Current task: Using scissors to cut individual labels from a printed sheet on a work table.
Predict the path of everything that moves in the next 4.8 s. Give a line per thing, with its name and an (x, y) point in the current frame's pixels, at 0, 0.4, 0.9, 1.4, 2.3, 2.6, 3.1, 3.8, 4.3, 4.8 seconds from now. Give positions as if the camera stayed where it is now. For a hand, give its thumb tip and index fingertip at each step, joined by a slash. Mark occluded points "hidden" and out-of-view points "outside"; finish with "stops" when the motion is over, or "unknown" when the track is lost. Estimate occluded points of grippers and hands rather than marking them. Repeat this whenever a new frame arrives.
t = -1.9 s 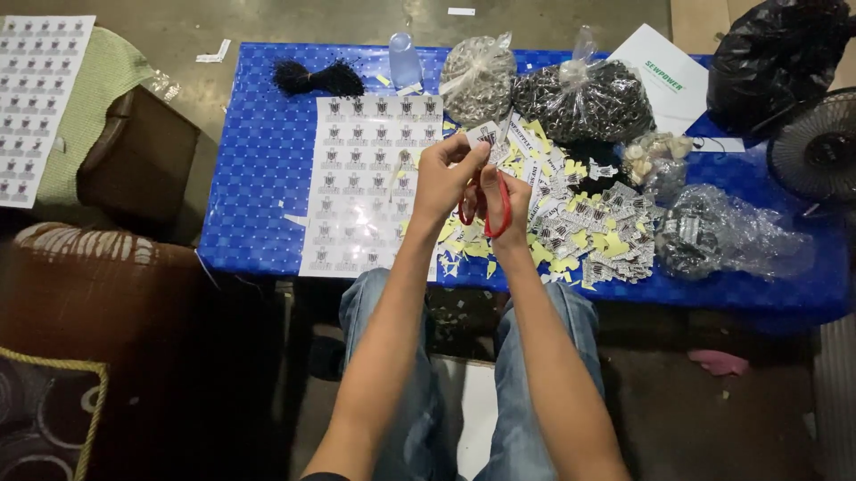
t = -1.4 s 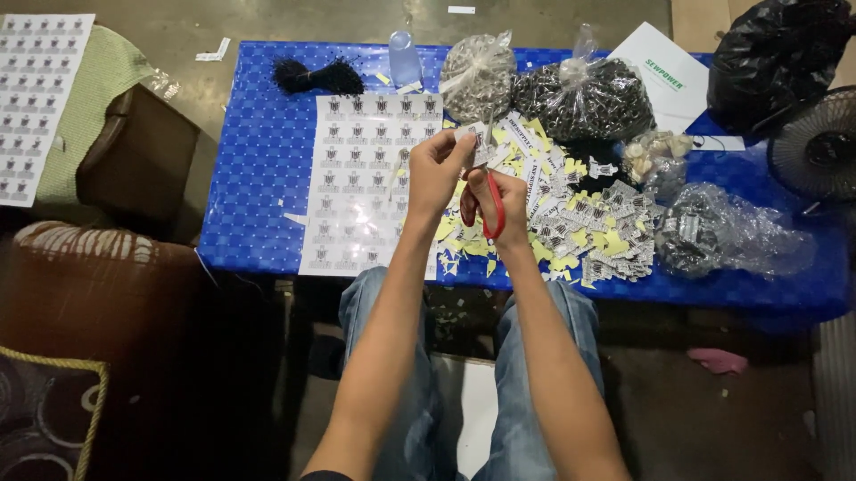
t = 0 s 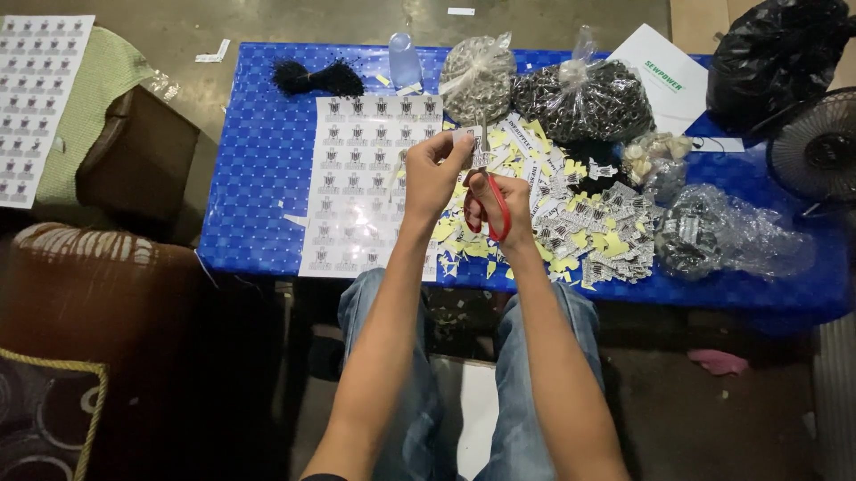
red-handled scissors: (484, 179) (486, 176) (482, 181) (482, 181) (515, 165) (531, 162) (483, 182) stops
small printed label: (471, 143) (475, 143) (469, 145) (469, 149) (478, 160) (491, 150) (473, 137) stops
left hand: (468, 140)/(471, 141) (472, 144)/(477, 150) (461, 131)/(471, 133) (462, 133)/(468, 118) (488, 145)/(471, 124) (494, 158)/(487, 161) (472, 137)/(477, 152) (477, 138)/(480, 157) (479, 140)/(480, 160) (475, 139)/(473, 158)
right hand: (471, 170)/(472, 210) (477, 166)/(466, 200) (465, 171)/(468, 210) (464, 171)/(469, 210) (488, 172)/(492, 159) (506, 161)/(512, 150) (457, 174)/(455, 204) (464, 168)/(461, 207) (471, 165)/(463, 207) (465, 168)/(466, 214)

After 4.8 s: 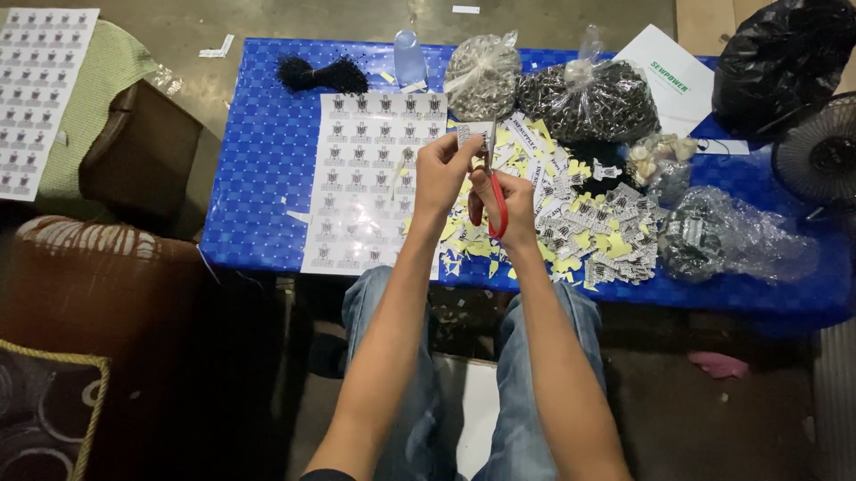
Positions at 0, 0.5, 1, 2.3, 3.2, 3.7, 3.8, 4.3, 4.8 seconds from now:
small printed label: (475, 138) (482, 142) (496, 141) (471, 136) (457, 137) (453, 132) (453, 131) (459, 129) (473, 128)
left hand: (479, 137)/(477, 157) (484, 143)/(487, 147) (497, 146)/(497, 144) (473, 133)/(478, 138) (472, 128)/(466, 130) (468, 126)/(463, 131) (468, 127)/(462, 132) (470, 118)/(467, 127) (474, 139)/(475, 154)
right hand: (470, 166)/(470, 213) (481, 159)/(467, 204) (493, 155)/(470, 192) (475, 168)/(467, 203) (465, 171)/(475, 215) (462, 175)/(466, 218) (463, 176)/(466, 219) (464, 174)/(471, 220) (473, 172)/(476, 217)

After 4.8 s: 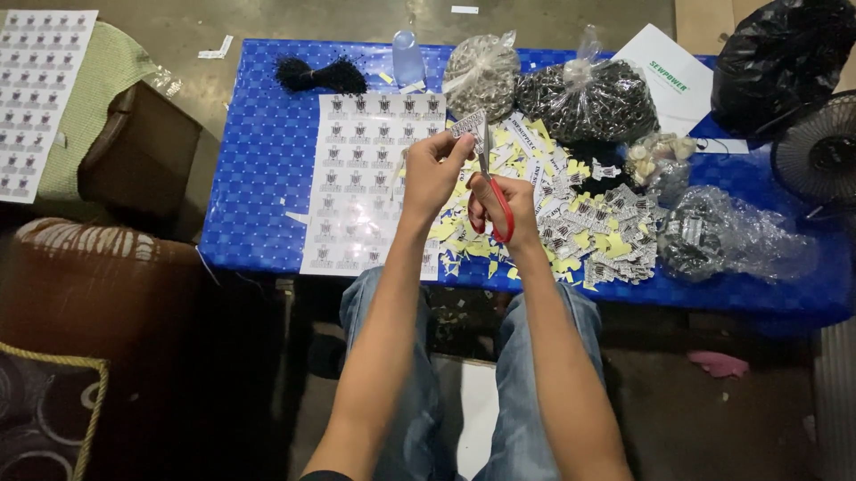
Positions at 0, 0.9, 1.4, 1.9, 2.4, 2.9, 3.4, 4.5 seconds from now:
red-handled scissors: (487, 179) (483, 185) (486, 179) (491, 174) (495, 175) (535, 160) (533, 161) (500, 179)
small printed label: (469, 128) (462, 130) (474, 132) (480, 139) (484, 139) (492, 157) (500, 137) (497, 135)
left hand: (471, 139)/(472, 155) (467, 136)/(468, 152) (476, 146)/(473, 161) (482, 147)/(483, 152) (485, 149)/(482, 154) (497, 164)/(478, 179) (493, 149)/(498, 154) (490, 143)/(493, 151)
right hand: (470, 173)/(474, 218) (463, 183)/(479, 219) (480, 162)/(468, 202) (477, 154)/(458, 197) (483, 158)/(470, 200) (505, 161)/(514, 151) (501, 161)/(508, 150) (482, 178)/(481, 210)

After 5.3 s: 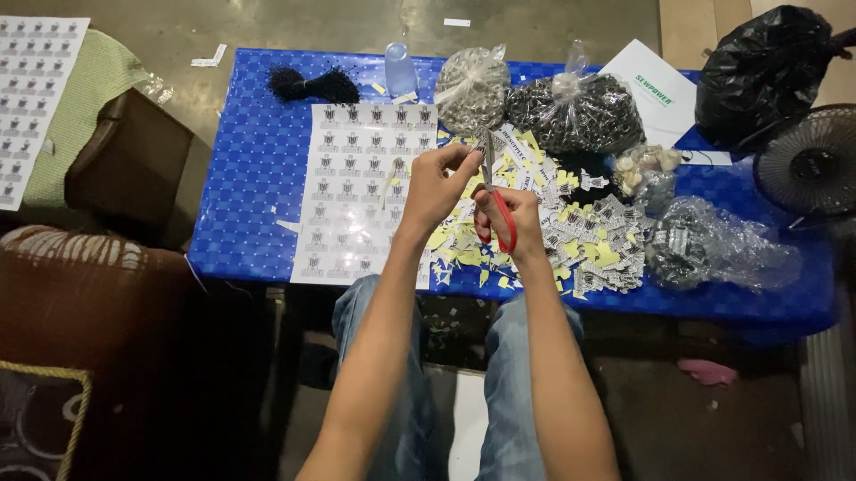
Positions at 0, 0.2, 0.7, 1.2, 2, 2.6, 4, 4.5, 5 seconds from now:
small printed label: (484, 152) (485, 148) (485, 146) (479, 146) (480, 147) (487, 151) (498, 165) (497, 161) (489, 164)
right hand: (473, 187)/(480, 226) (471, 187)/(480, 228) (483, 179)/(474, 216) (474, 184)/(479, 222) (471, 185)/(477, 221) (477, 181)/(477, 220) (490, 172)/(471, 207) (482, 169)/(465, 208) (493, 169)/(470, 188)

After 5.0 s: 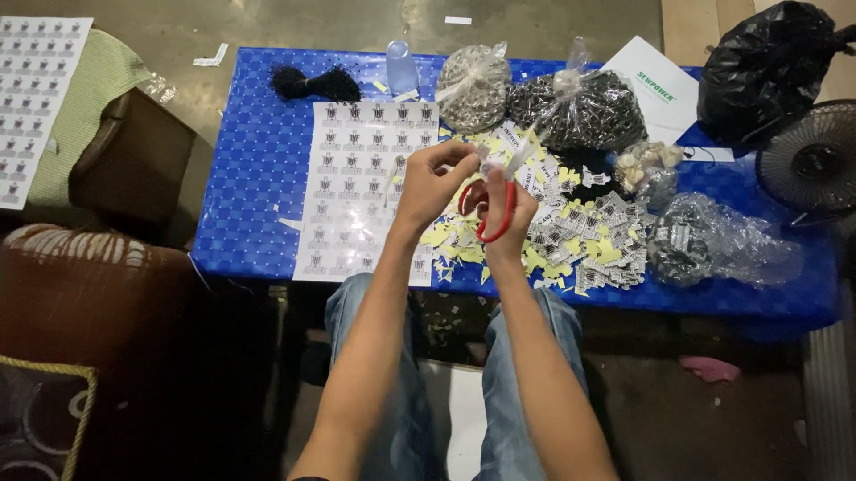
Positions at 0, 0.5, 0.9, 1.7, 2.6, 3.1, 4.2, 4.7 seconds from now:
red-handled scissors: (504, 182) (481, 187) (478, 188) (477, 187) (479, 188) (471, 191) stops
small printed label: (490, 162) (476, 168) (475, 170) (469, 169) (468, 165) (448, 146) stops
left hand: (481, 156)/(482, 155) (473, 159)/(481, 160) (473, 160)/(476, 162) (477, 155)/(479, 157) (470, 150)/(473, 152) (456, 144)/(457, 153) (462, 144)/(458, 168) (463, 143)/(460, 168)
right hand: (493, 167)/(471, 186) (452, 190)/(451, 192) (454, 190)/(454, 201) (457, 194)/(457, 211) (460, 194)/(461, 211) (456, 198)/(458, 218) (444, 198)/(448, 215) (445, 192)/(453, 222)

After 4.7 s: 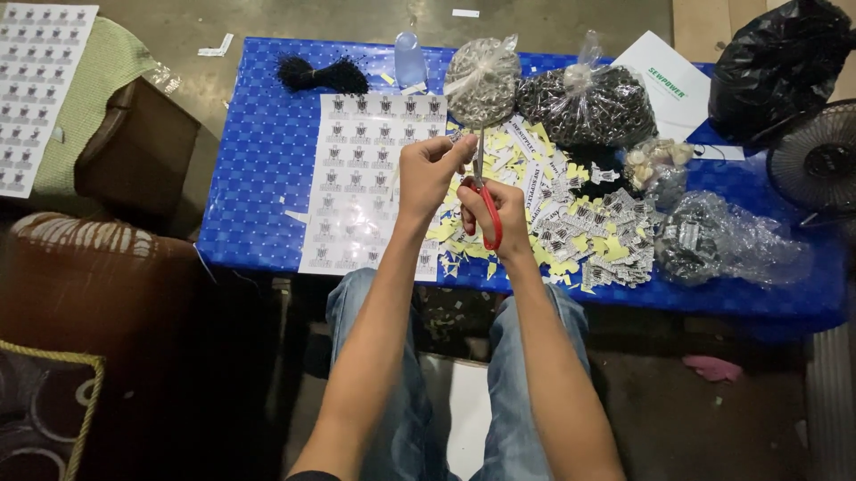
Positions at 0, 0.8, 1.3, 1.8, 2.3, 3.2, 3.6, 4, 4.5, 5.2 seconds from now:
red-handled scissors: (479, 187) (481, 186) (486, 181) (484, 181) (494, 179) (576, 173) (550, 170) (550, 169) (520, 180) (501, 182)
small printed label: (461, 142) (465, 142) (472, 150) (468, 145) (464, 143) (532, 176) (514, 167) (505, 172) (488, 141) (485, 139)
left hand: (475, 137)/(470, 162) (474, 140)/(469, 163) (485, 141)/(484, 150) (480, 140)/(480, 144) (479, 138)/(480, 144) (505, 179)/(506, 185) (509, 165)/(506, 166) (507, 188)/(502, 194) (499, 159)/(496, 163) (497, 154)/(493, 159)
right hand: (456, 186)/(463, 217) (458, 180)/(465, 216) (469, 184)/(464, 205) (469, 184)/(470, 210) (473, 172)/(472, 214) (546, 163)/(560, 159) (517, 157)/(529, 148) (521, 161)/(530, 154) (494, 165)/(492, 171) (475, 180)/(478, 215)

